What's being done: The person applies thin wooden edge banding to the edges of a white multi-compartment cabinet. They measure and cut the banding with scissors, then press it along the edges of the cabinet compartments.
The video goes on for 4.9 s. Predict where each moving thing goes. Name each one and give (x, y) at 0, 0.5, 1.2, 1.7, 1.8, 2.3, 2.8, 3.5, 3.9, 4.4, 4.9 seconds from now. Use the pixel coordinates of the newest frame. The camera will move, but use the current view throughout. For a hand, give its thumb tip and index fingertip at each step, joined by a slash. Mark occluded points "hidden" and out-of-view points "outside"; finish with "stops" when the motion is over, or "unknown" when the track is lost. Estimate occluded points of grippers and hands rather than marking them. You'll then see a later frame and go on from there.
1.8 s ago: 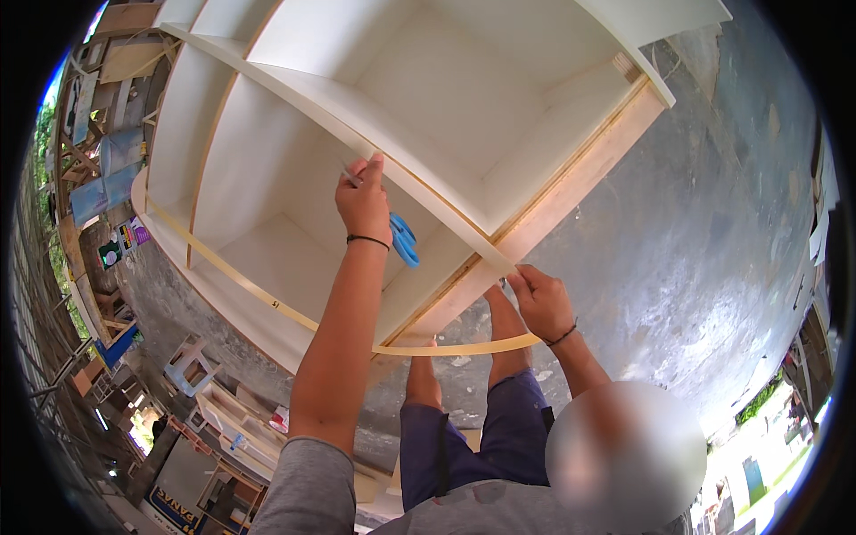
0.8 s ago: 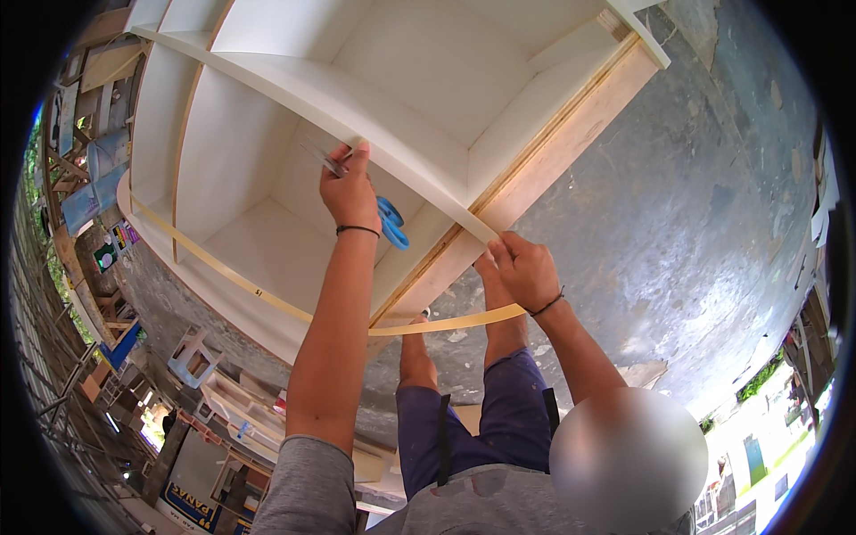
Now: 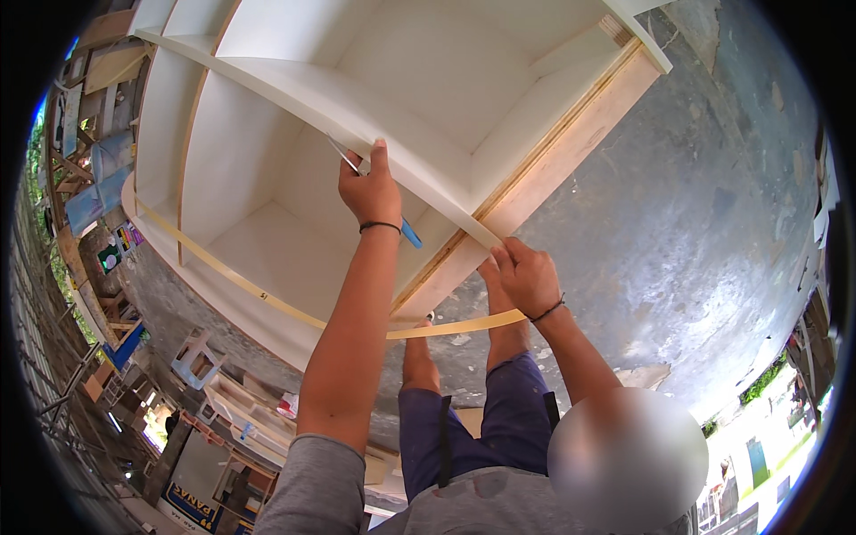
blue-handled scissors: (376, 191) (391, 211) (416, 223) (423, 224) (405, 217) (350, 174) (331, 170) (340, 176) (344, 173) (343, 173) (327, 174)
long cream edge banding strip: (388, 334) (394, 335) (349, 334) (354, 335) (344, 332) (359, 335) (355, 329) (358, 322) (360, 333) (359, 334) (344, 330)
left hand: (380, 141)/(370, 151) (402, 161)/(382, 157) (465, 213)/(418, 194) (454, 198)/(430, 198) (427, 177)/(412, 186) (327, 113)/(328, 140) (337, 114)/(322, 138) (350, 129)/(333, 151) (353, 126)/(336, 147) (352, 125)/(337, 148) (337, 121)/(328, 148)
right hand: (497, 250)/(504, 255) (496, 247)/(502, 253) (496, 248)/(512, 244) (474, 224)/(513, 163) (473, 223)/(512, 160) (470, 227)/(503, 162) (461, 224)/(475, 187) (467, 237)/(481, 213) (473, 238)/(493, 244) (454, 276)/(472, 285) (456, 281)/(477, 289)

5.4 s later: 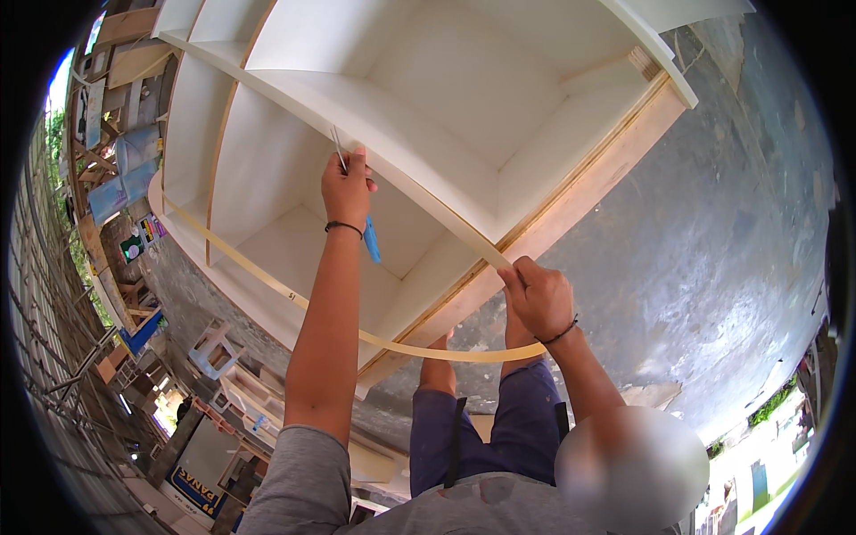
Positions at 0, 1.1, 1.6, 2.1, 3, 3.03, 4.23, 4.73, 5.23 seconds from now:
blue-handled scissors: (357, 198) (375, 211) (410, 240) (430, 238) (504, 372) (517, 363) (602, 172) (550, 194) (545, 210)
long cream edge banding strip: (372, 340) (388, 338) (399, 347) (420, 357) (395, 367) (395, 362) (447, 358) (431, 360) (427, 360)
left hand: (363, 148)/(360, 162) (382, 160)/(374, 176) (439, 195)/(420, 215) (478, 221)/(445, 239) (474, 335)/(501, 332) (476, 328)/(502, 324) (499, 240)/(517, 238) (498, 249)/(516, 248) (501, 254)/(517, 249)
right hand: (504, 271)/(520, 281) (499, 263)/(512, 275) (498, 261)/(512, 270) (522, 267)/(539, 264) (542, 381)/(529, 346) (545, 377)/(530, 339) (622, 198)/(602, 188) (567, 208)/(560, 205) (559, 232)/(556, 213)

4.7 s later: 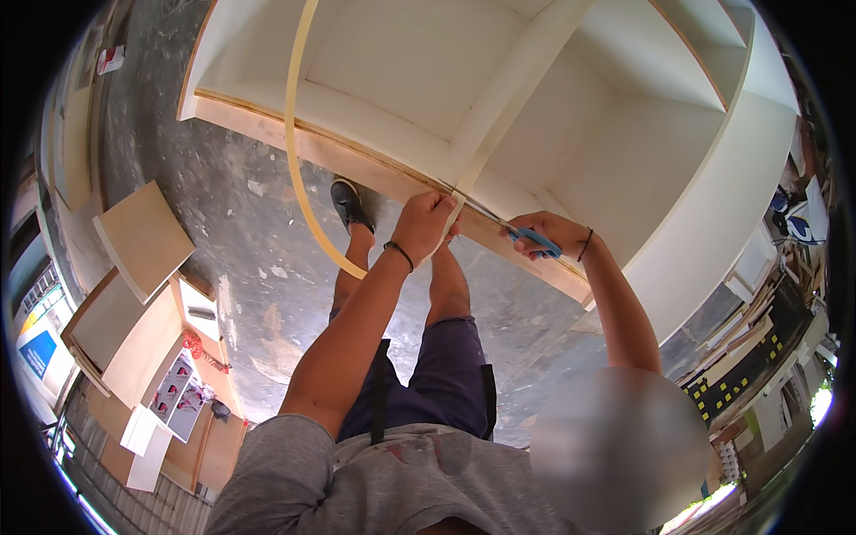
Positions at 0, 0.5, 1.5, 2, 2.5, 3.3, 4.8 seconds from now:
blue-handled scissors: (514, 230) (503, 231) (499, 244) (413, 251) (351, 279) (318, 292) (45, 308)
long cream edge banding strip: (296, 174) (297, 171) (299, 166) (286, 164) (291, 121) (266, 104) (47, 179)
left hand: (452, 198)/(457, 212) (452, 203)/(459, 215) (445, 215)/(449, 226) (419, 228)/(419, 230) (361, 268)/(362, 268) (327, 280)/(328, 280) (42, 298)/(40, 289)
right hand: (513, 248)/(503, 237) (499, 250)/(496, 237) (492, 262)/(496, 256) (449, 260)/(460, 231) (467, 182)/(468, 200) (530, 101)/(526, 125) (325, 283)/(353, 269)

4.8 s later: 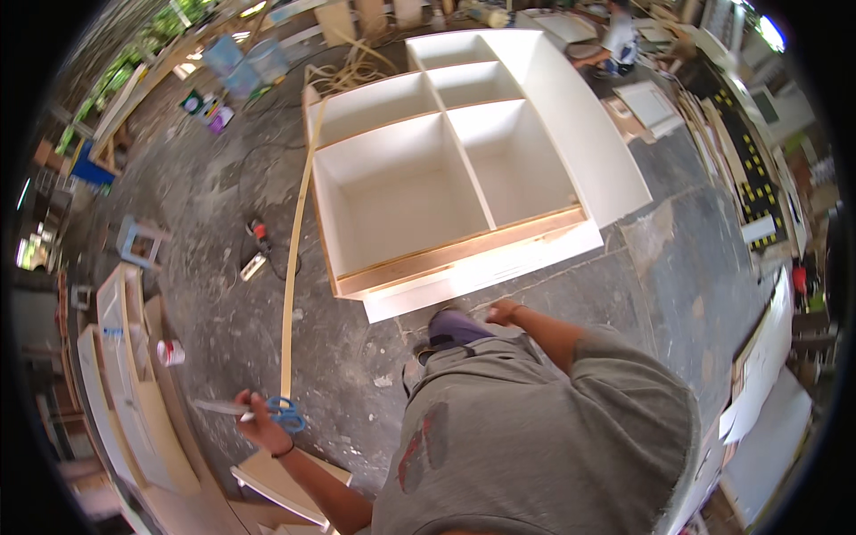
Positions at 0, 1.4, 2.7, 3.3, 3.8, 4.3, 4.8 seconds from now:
blue-handled scissors: (254, 411) (152, 248) (194, 176) (237, 127) (290, 79) (350, 90) (353, 94)
long cream edge banding strip: (290, 274) (233, 178) (292, 155) (291, 123) (307, 98) (313, 90) (318, 83)
small white wooden block: hidden hidden (377, 158) (385, 173) (367, 113) (363, 123) (434, 124)
left hand: (254, 396)/(248, 392) (152, 239)/(152, 238) (205, 171)/(202, 173) (244, 126)/(239, 129) (297, 76)/(299, 79) (355, 86)/(353, 89) (358, 89)/(355, 95)
right hand: (483, 323)/(490, 314) (353, 235)/(362, 236) (361, 162)/(363, 168) (370, 175)/(378, 176) (361, 115)/(376, 116) (358, 122)/(380, 127) (425, 128)/(448, 123)

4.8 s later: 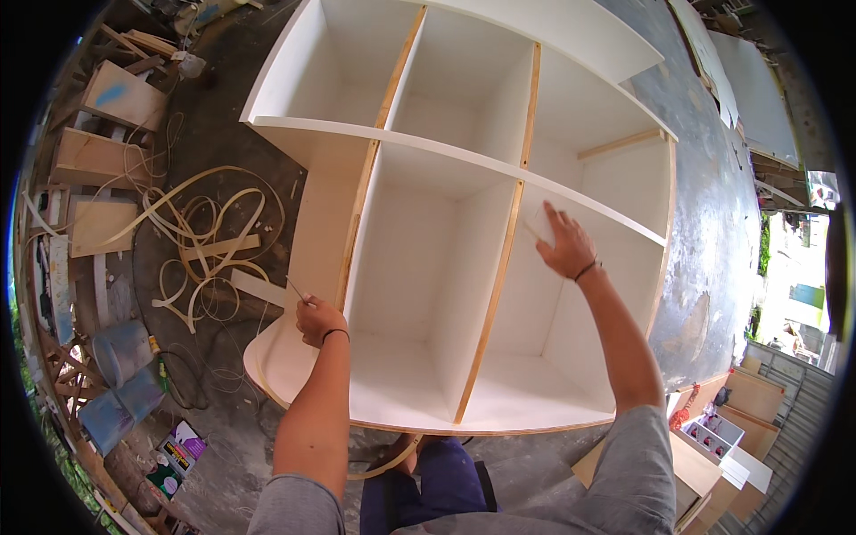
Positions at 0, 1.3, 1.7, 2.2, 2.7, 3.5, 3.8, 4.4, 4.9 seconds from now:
blue-handled scissors: (312, 309) (330, 315) (330, 311) (330, 316) (324, 316) (312, 308) (301, 294) (276, 304) (325, 494)
long cream edge banding strip: (265, 374) (313, 400) (312, 400) (312, 398) (314, 388) (311, 376) (388, 450) (400, 448) (343, 458)
small white wooden block: (540, 225) (375, 134) (292, 123) (276, 123) (380, 136) (512, 170) (511, 160) (548, 178) (602, 210)
left hand: (306, 297)/(310, 303) (323, 302)/(325, 306) (326, 301)/(326, 305) (322, 302)/(326, 308) (316, 301)/(320, 310) (307, 298)/(308, 305) (299, 286)/(295, 290) (273, 295)/(265, 297) (319, 481)/(305, 482)
right hand: (540, 244)/(550, 202) (375, 147)/(377, 118) (294, 132)/(297, 108) (283, 135)/(282, 111) (385, 148)/(382, 123) (511, 184)/(512, 152) (509, 174)/(510, 142) (549, 192)/(546, 162) (601, 221)/(596, 192)

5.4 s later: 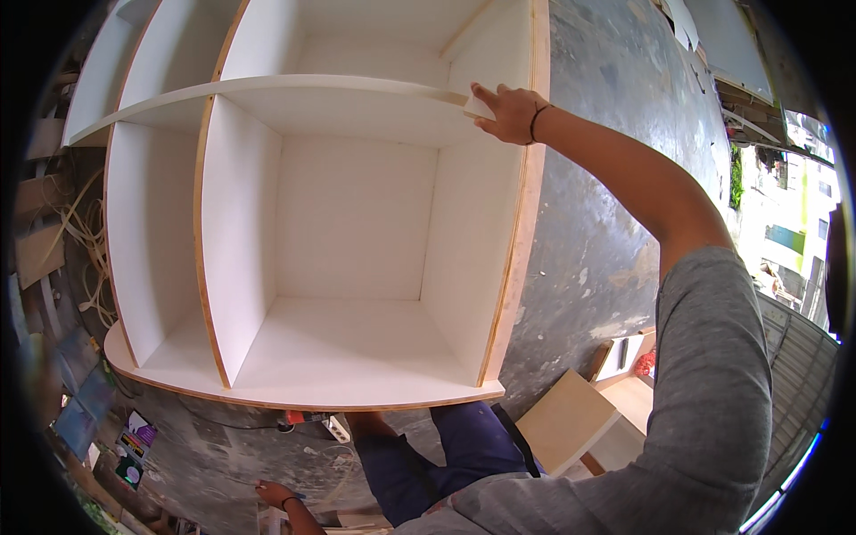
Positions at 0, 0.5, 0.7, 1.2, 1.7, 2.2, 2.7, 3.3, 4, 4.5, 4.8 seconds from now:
blue-handled scissors: (267, 491) (286, 493) (295, 503) (303, 496) (301, 502) (308, 516) outside outside (126, 500) hidden hidden
long cream edge banding strip: (87, 241) (349, 442) (334, 432) (327, 413) (313, 425) (272, 470) outside outside hidden hidden hidden
small white wooden block: (479, 106) (536, 125) (533, 160) (510, 267) (510, 267) (509, 273) (519, 286) (519, 286) (519, 286) (519, 286) hidden
left hand: (252, 479)/(258, 485) (273, 484)/(279, 485) (283, 495)/(288, 495) (295, 485)/(299, 488) (294, 493)/(298, 496) (305, 501)/(306, 503) outside outside (118, 494)/(128, 490) unknown
right hand: (481, 121)/(477, 87) (534, 139)/(539, 107) (527, 169)/(545, 137) (502, 266)/(528, 254) (496, 270)/(518, 258) (518, 270)/(534, 258) outside outside unknown

